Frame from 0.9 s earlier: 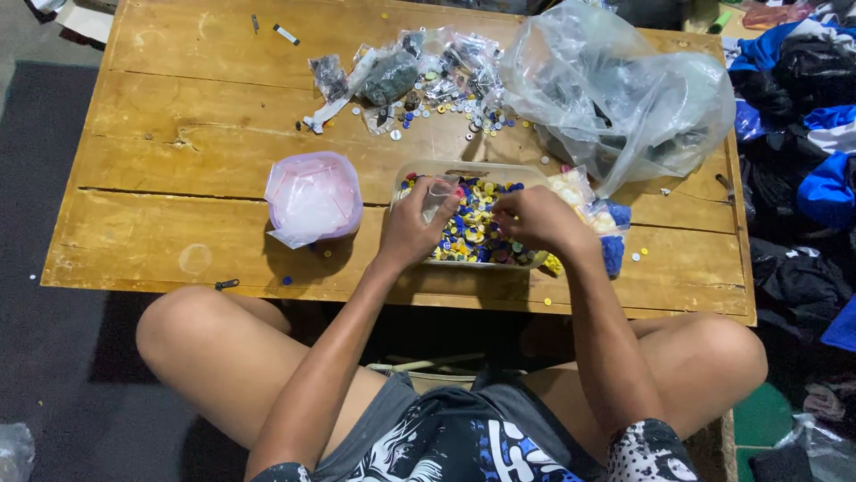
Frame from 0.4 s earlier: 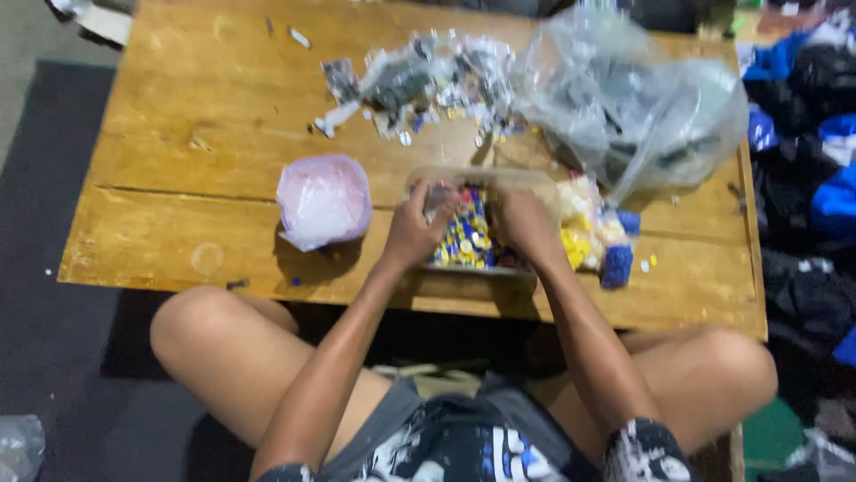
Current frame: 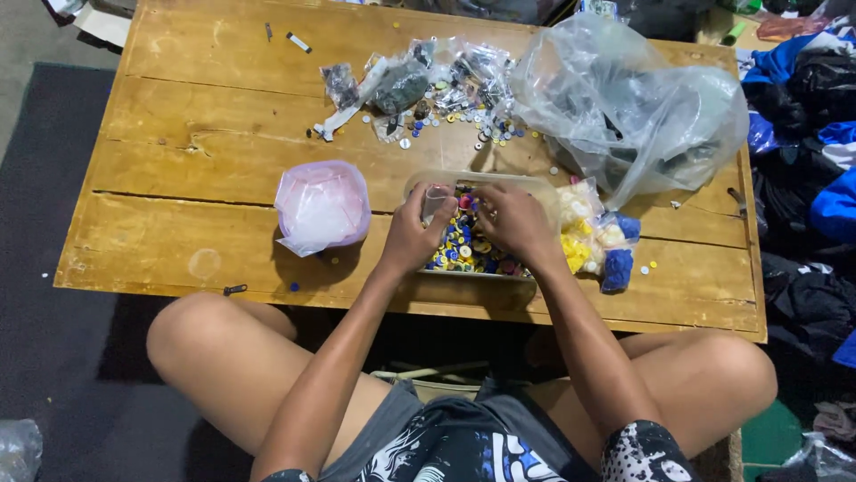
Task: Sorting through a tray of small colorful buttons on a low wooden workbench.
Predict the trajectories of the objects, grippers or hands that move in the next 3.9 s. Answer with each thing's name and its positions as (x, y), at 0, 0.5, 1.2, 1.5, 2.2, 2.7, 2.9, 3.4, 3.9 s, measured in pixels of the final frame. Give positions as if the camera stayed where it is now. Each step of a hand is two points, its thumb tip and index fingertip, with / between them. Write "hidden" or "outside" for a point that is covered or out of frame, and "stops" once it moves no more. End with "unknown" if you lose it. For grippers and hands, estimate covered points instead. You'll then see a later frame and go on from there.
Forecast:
small clear plastic zip bag: (435, 204) (444, 209) (452, 207) (449, 207) (443, 207) (445, 205) (439, 202) stops
right hand: (476, 212)/(471, 198) (481, 199)/(478, 189) (482, 192)/(475, 182) (472, 229)/(464, 215) (502, 196)/(486, 185) (501, 216)/(491, 202) (492, 215)/(486, 196) (496, 210)/(486, 198) (491, 237)/(484, 231)

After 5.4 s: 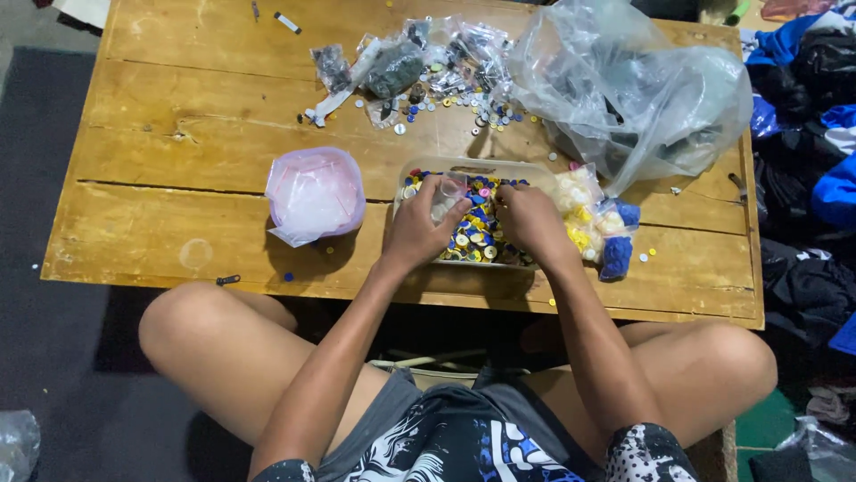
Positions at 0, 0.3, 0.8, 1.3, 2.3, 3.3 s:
small clear plastic zip bag: (448, 195) (445, 196) (437, 189) (438, 188) (460, 208) (456, 200)
left hand: (471, 202)/(455, 189) (467, 202)/(451, 187) (456, 187)/(450, 184) (459, 186)/(453, 186) (472, 226)/(464, 203) (472, 208)/(460, 202)
right hand: (504, 211)/(500, 198) (487, 217)/(478, 200) (534, 194)/(522, 186) (504, 206)/(490, 193) (488, 203)/(476, 189) (487, 206)/(477, 194)

